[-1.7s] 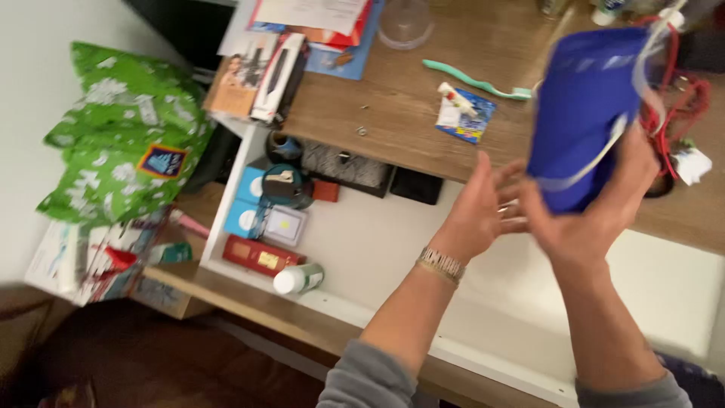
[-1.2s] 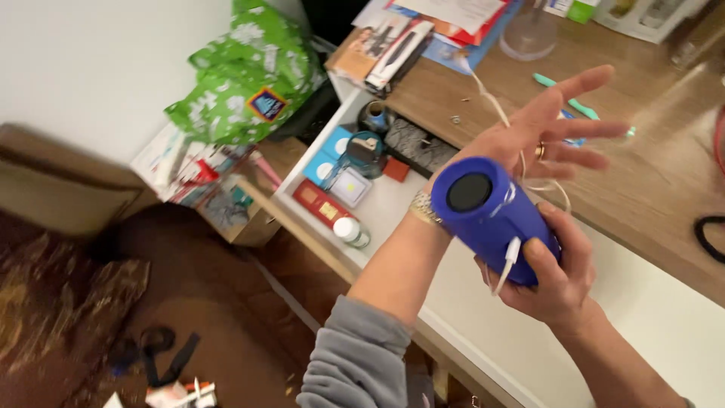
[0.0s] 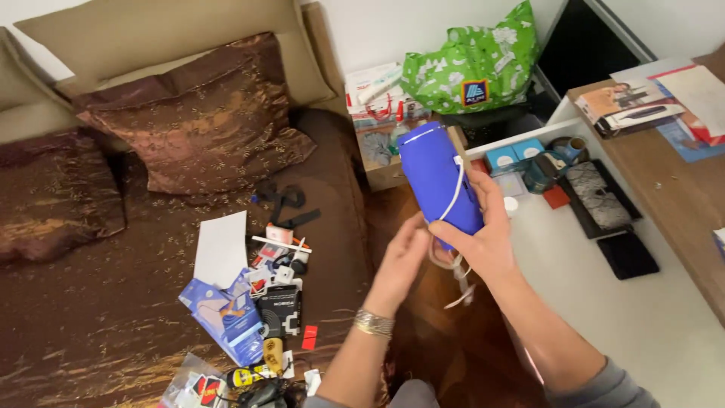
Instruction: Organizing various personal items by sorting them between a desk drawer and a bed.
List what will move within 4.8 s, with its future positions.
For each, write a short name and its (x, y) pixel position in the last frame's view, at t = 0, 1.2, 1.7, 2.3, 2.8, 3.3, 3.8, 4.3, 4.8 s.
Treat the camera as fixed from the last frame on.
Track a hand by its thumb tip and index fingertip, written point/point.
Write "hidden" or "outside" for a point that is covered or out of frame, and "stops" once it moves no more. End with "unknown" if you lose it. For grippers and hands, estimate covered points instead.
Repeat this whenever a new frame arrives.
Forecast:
blue portable speaker with white cable: (441, 185) (412, 250) (419, 196) (415, 247) (420, 271) (440, 181) (427, 191) (430, 234) (446, 173)
left hand: (435, 232)/(442, 210) (389, 199)/(386, 202) (406, 239)/(405, 256) (389, 215)/(398, 210) (362, 150)/(357, 150) (406, 219)/(413, 220) (406, 216)/(411, 220) (417, 203)/(414, 204) (429, 214)/(430, 225)
right hand: (431, 229)/(473, 172) (427, 245)/(420, 223) (441, 191)/(445, 186) (444, 224)/(409, 224) (432, 271)/(430, 248) (461, 173)/(475, 172) (459, 177)/(443, 189) (433, 223)/(442, 202) (478, 169)/(482, 180)

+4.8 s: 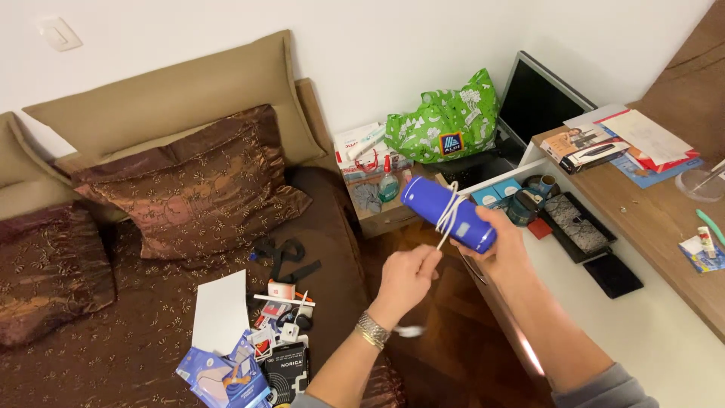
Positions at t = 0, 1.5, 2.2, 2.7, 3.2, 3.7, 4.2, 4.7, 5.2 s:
blue portable speaker with white cable: (449, 214) (440, 215) (443, 227) (448, 234) (441, 216) (445, 213) (454, 212) (448, 216) (440, 222)
left hand: (439, 251)/(441, 262) (425, 233)/(425, 228) (416, 208)/(417, 205) (428, 189)/(429, 189) (421, 202)/(421, 213) (446, 224)/(431, 216) (437, 229)/(432, 240) (434, 207)/(433, 205) (421, 201)/(420, 201)
right hand: (476, 208)/(480, 218) (457, 216)/(462, 208) (439, 245)/(453, 207) (438, 246)/(452, 205) (437, 250)/(450, 203) (442, 253)/(450, 204) (452, 248)/(461, 202) (445, 250)/(454, 206) (441, 254)/(447, 207)

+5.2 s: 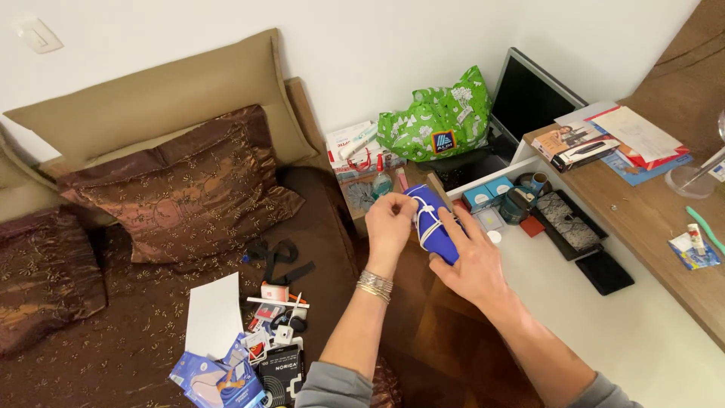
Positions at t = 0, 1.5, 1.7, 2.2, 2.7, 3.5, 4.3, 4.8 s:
blue portable speaker with white cable: (433, 224) (420, 227) (423, 227) (444, 239) (523, 248) (642, 307) (648, 308) (648, 308)
left hand: (413, 204)/(412, 203) (408, 229)/(405, 238) (407, 237)/(405, 237) (418, 250)/(417, 244) (509, 259)/(497, 245) (593, 366)/(577, 356) (619, 401)/(614, 372) (605, 399)/(600, 374)
right hand: (434, 257)/(439, 210) (425, 264)/(424, 214) (424, 263)/(429, 213) (441, 251)/(457, 219) (516, 259)/(538, 249) (638, 332)/(662, 311) (642, 335)/(649, 315) (656, 340)/(662, 315)

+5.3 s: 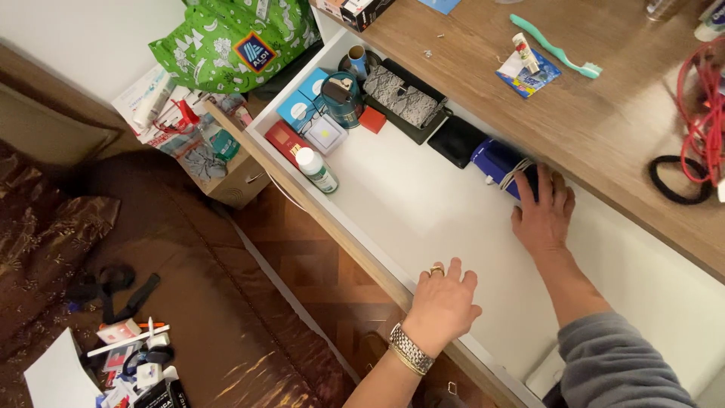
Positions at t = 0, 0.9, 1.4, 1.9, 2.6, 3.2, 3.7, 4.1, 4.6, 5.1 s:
red cable with black charger: (705, 108) (723, 77) outside (674, 40) (616, 92) (321, 172) (249, 240) (239, 224) (106, 228) (79, 229)
left hand: (474, 308)/(466, 282) (502, 333)/(492, 311) (514, 307)/(492, 299) (577, 245)/(566, 228) (483, 150)/(489, 120) (176, 229)/(217, 195) (102, 255)/(128, 215) (82, 240)/(148, 224) (63, 221)/(67, 169) (48, 283)/(68, 218)
right hand: (521, 208)/(520, 173) (678, 115)/outside outside outside (662, 70)/(647, 75) (381, 206)/(374, 191) (267, 275)/(268, 274) (277, 209)/(277, 223) (109, 185)/(100, 147) outside

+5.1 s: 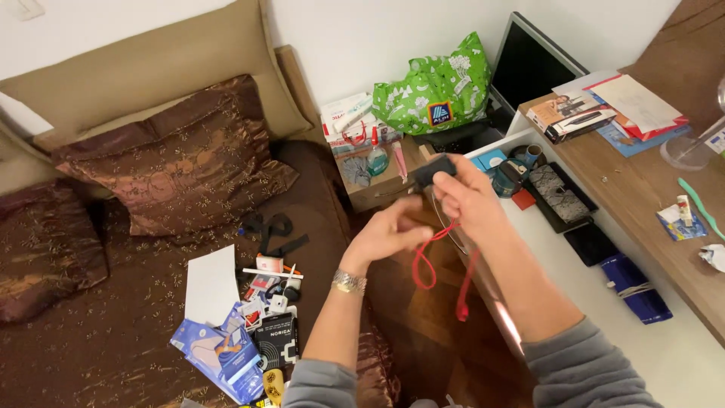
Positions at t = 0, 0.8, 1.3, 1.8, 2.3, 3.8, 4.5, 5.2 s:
red cable with black charger: (437, 215) (467, 149) (489, 159) (458, 157) (464, 180) (458, 179) (458, 185) (455, 188)
left hand: (431, 236)/(423, 206) (409, 244)/(356, 203) (319, 207)/(349, 224) (426, 244)/(413, 203) (421, 221)/(419, 228) (440, 219)/(445, 224) (459, 166)/(445, 180) (429, 195)/(417, 200)
right hand: (436, 175)/(434, 156) (513, 103)/(519, 116) (560, 107)/(566, 117) (477, 131)/(474, 138) (466, 161)/(459, 175) (474, 151)/(453, 166) (458, 159)/(455, 172) (462, 162)/(461, 188)

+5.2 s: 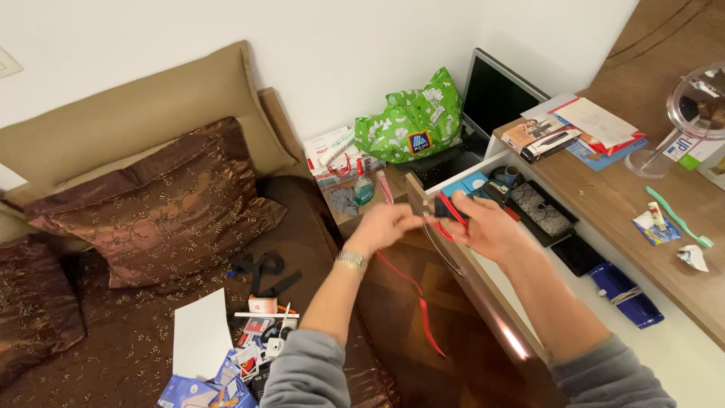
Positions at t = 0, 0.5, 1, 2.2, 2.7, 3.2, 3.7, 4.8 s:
red cable with black charger: (447, 213) (447, 195) (443, 207) (435, 216) (436, 195) (440, 195) (445, 199) (424, 226)
left hand: (423, 221)/(411, 227) (453, 218)/(446, 225) (413, 222)/(421, 218) (411, 220)/(406, 220) (418, 188)/(412, 191) (431, 222)/(435, 203) (419, 219)/(424, 212) (423, 189)/(415, 207)
right hand: (453, 189)/(454, 213) (451, 177)/(443, 191) (450, 178)/(447, 202) (439, 201)/(444, 217) (442, 190)/(443, 205) (426, 180)/(442, 187) (439, 186)/(446, 187) (408, 215)/(417, 195)

